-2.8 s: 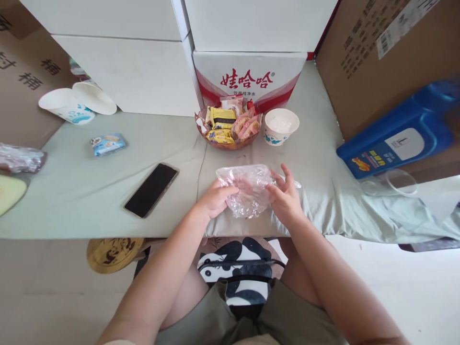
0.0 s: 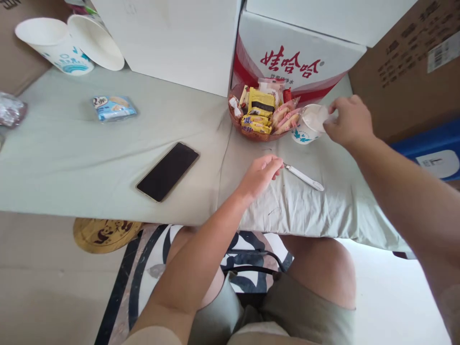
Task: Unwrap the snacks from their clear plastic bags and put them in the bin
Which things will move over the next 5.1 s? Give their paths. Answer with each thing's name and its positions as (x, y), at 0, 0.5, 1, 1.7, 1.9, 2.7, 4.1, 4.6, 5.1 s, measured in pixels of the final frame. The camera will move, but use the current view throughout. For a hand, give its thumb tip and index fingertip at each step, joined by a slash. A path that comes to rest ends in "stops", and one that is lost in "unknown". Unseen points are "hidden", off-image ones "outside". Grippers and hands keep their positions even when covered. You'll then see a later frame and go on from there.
white paper cup with teal print: (308, 125) (308, 125) (308, 125) (308, 125) (308, 125) (319, 125) (351, 85) stops
red basket of snacks: (263, 111) (263, 111) (263, 111) (263, 111) (263, 111) (266, 122) (264, 119) (272, 120) (325, 132)
left hand: (283, 159)/(282, 170) (284, 166)/(283, 177) (290, 166)/(286, 176) (281, 162)/(275, 173) (282, 161)/(277, 171) (255, 157)/(253, 132) (246, 147)/(244, 123) (248, 155)/(250, 136) (312, 154)/(308, 139)

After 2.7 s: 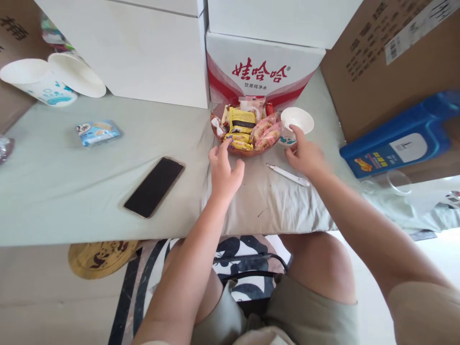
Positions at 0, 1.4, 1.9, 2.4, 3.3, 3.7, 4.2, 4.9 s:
white paper cup with teal print: (295, 126) (319, 86) (319, 86) (319, 86) (319, 86) (319, 86) hidden hidden
red basket of snacks: (245, 128) (243, 126) (251, 126) (303, 131) (323, 98) stops
left hand: (237, 163)/(231, 140) (227, 155)/(222, 133) (230, 163)/(230, 144) (292, 154)/(287, 140) (275, 163)/(271, 159) (255, 184)/(253, 189) (245, 190)/(248, 192) (231, 199)/(237, 197)
right hand: (286, 151)/(288, 131) (247, 168)/(240, 154) (253, 159)/(251, 156) (311, 156)/(304, 154) (315, 151)/(319, 137) (306, 125)/(312, 117) unknown

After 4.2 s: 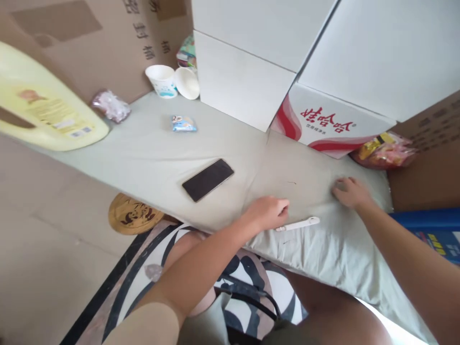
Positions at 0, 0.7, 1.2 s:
left hand: (284, 212)/(284, 215) (274, 214)/(276, 215) (244, 200)/(250, 203)

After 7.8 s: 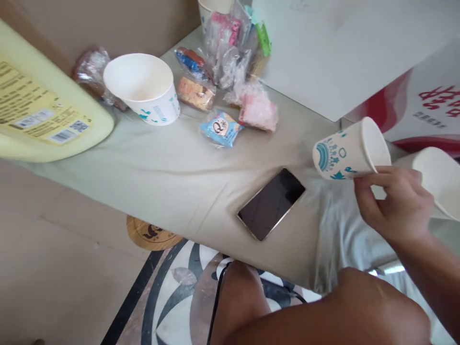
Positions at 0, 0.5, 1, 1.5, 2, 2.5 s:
white paper cup with teal print: (351, 151) (381, 155) stops
white plastic tub: (436, 180) (454, 181) (438, 183) (421, 178) stops
left hand: outside/(402, 337) outside/(413, 338) outside outside outside/(459, 335) (433, 290)/(418, 296)
right hand: (358, 182)/(356, 191) (419, 201)/(430, 185) (440, 227)/(429, 210) (451, 291)/(447, 284) (425, 287)/(412, 283) (420, 294)/(405, 276)

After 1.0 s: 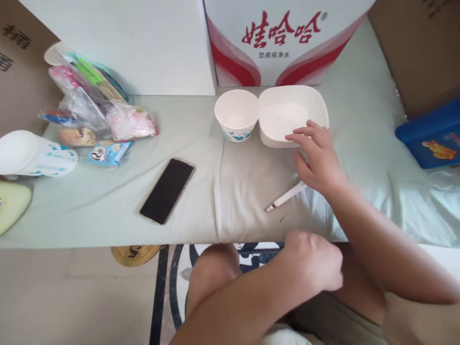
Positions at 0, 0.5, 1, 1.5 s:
left hand: (336, 269)/(325, 260) (331, 255)/(320, 261) (343, 237)/(319, 235) (279, 212)/(265, 222)
right hand: (299, 154)/(287, 143) (321, 202)/(312, 199) (312, 207)/(306, 208) (309, 214)/(305, 204)

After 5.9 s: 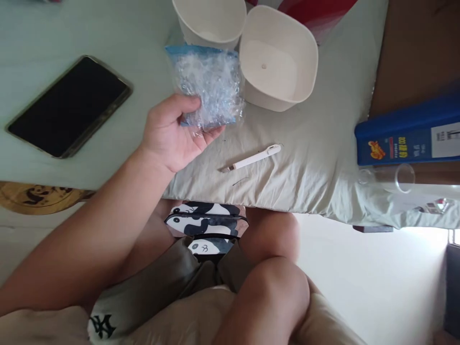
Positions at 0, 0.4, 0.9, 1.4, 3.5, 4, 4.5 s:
white utility knife: (251, 158) (251, 158) (250, 159) (251, 145) (288, 155) stops
blue snack packet in clear wrap: (207, 86) (208, 94) (222, 102) (217, 100) (208, 128) stops
left hand: (202, 94)/(198, 72) (201, 99)/(200, 82) (190, 83)/(190, 81) (224, 107)/(195, 79) unknown

